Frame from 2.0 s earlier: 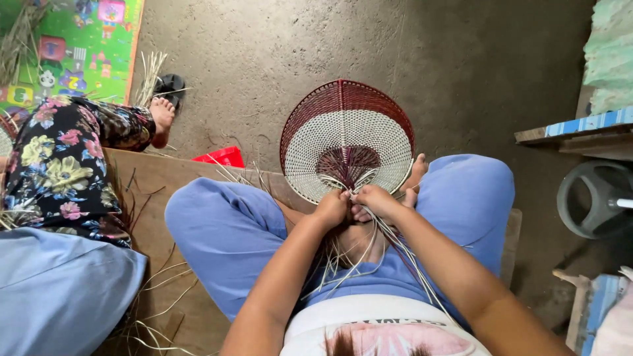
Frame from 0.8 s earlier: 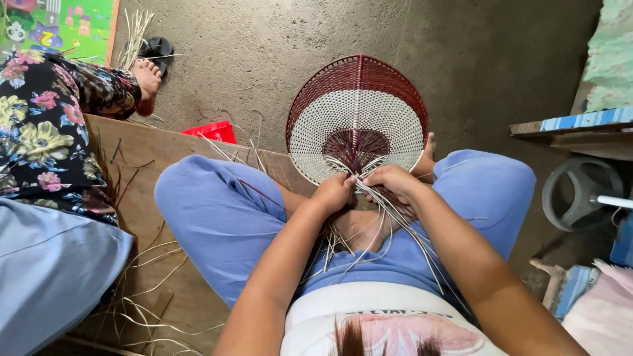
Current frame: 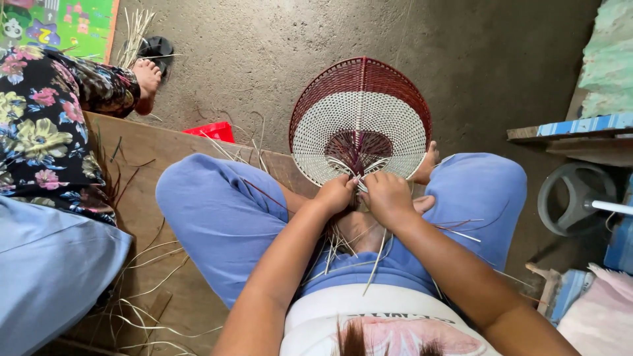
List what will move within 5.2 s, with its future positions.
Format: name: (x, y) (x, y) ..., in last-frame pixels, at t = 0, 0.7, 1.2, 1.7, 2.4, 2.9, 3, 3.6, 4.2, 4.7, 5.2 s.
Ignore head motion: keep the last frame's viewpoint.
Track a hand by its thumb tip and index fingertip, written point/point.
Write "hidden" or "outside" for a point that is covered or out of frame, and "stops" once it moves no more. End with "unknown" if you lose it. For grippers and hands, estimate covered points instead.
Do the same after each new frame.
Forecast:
right hand: (362, 194)/(369, 185) (369, 198)/(375, 194) (365, 181)/(366, 184) (368, 180)/(367, 184) (374, 189)/(372, 182) (371, 191)/(361, 189) (371, 190)/(363, 190) (376, 190)/(381, 177) (377, 196)/(369, 185) (376, 195)/(368, 182) (366, 199)/(359, 193)

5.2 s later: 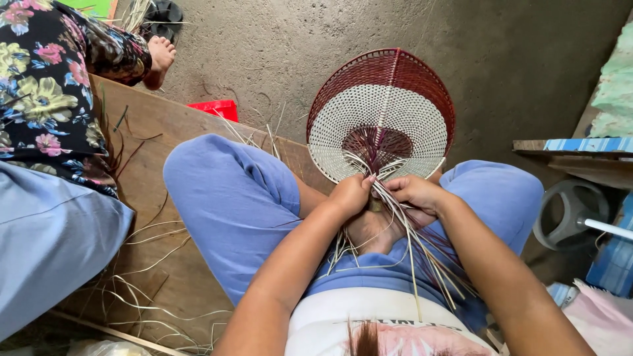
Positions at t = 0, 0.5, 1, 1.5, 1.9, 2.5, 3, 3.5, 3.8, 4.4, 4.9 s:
left hand: (372, 176)/(366, 188) (373, 179)/(365, 188) (364, 187)/(356, 188) (361, 182)/(361, 187) (363, 183)/(363, 186) (359, 176)/(358, 179) (358, 189)/(361, 193) (364, 192)/(357, 194) (356, 177)/(347, 179) (355, 177)/(353, 180) (353, 176)/(352, 183)
right hand: (380, 200)/(373, 193) (387, 201)/(379, 197) (375, 186)/(387, 185) (371, 186)/(383, 180) (373, 189)/(375, 188) (368, 181)/(377, 188) (368, 182)/(381, 188) (368, 182)/(382, 187) (368, 182)/(380, 187) (367, 183)/(377, 191) (365, 181)/(372, 192)

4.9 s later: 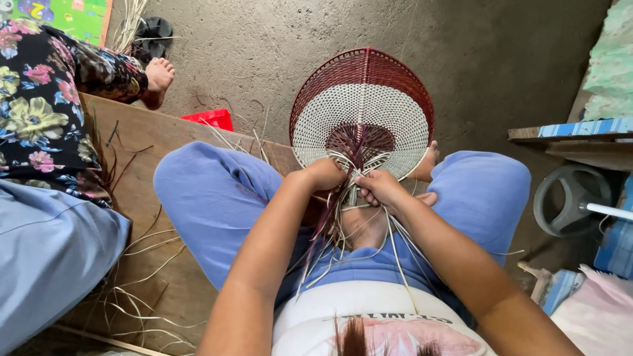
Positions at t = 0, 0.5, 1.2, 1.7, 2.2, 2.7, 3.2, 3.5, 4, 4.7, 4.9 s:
left hand: (343, 173)/(342, 180) (353, 192)/(350, 204) (358, 228)/(347, 224) (365, 168)/(341, 175) (347, 177)/(344, 175) (354, 184)/(350, 186) (352, 175)/(351, 180) (355, 169)/(349, 178) (355, 174)/(352, 180) stops
right hand: (355, 178)/(362, 188) (356, 182)/(358, 184) (355, 184)/(358, 183) (359, 186)/(358, 183) (359, 185)/(360, 186) (360, 173)/(362, 183) (359, 174)/(362, 183) (359, 176)/(362, 184) (361, 182)/(373, 188) (364, 171)/(367, 172) (361, 170)/(367, 174)

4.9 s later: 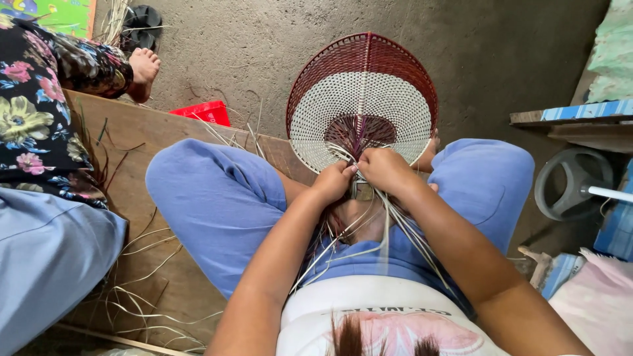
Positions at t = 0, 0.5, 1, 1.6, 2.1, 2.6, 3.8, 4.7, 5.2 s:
right hand: (360, 163)/(366, 167) (362, 172)/(365, 163) (361, 162)/(367, 165) (365, 164)/(371, 169) (365, 183)/(373, 188) (360, 169)/(367, 179) (359, 170)/(367, 175) (364, 165)/(363, 174) (367, 172)/(370, 177)

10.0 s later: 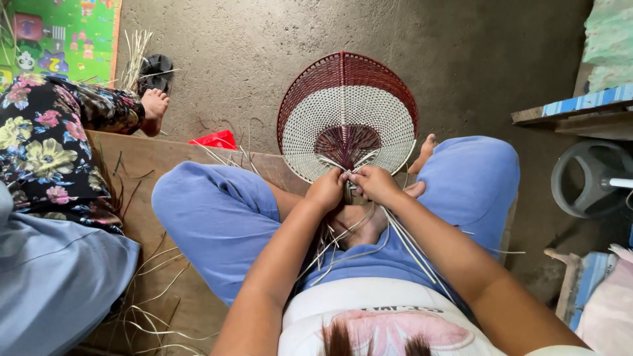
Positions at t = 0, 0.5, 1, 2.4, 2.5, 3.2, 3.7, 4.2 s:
right hand: (351, 179)/(354, 181) (351, 178)/(353, 182) (360, 187)/(361, 185) (359, 184)/(361, 177) (359, 183)/(361, 176) (352, 186)/(362, 187) stops

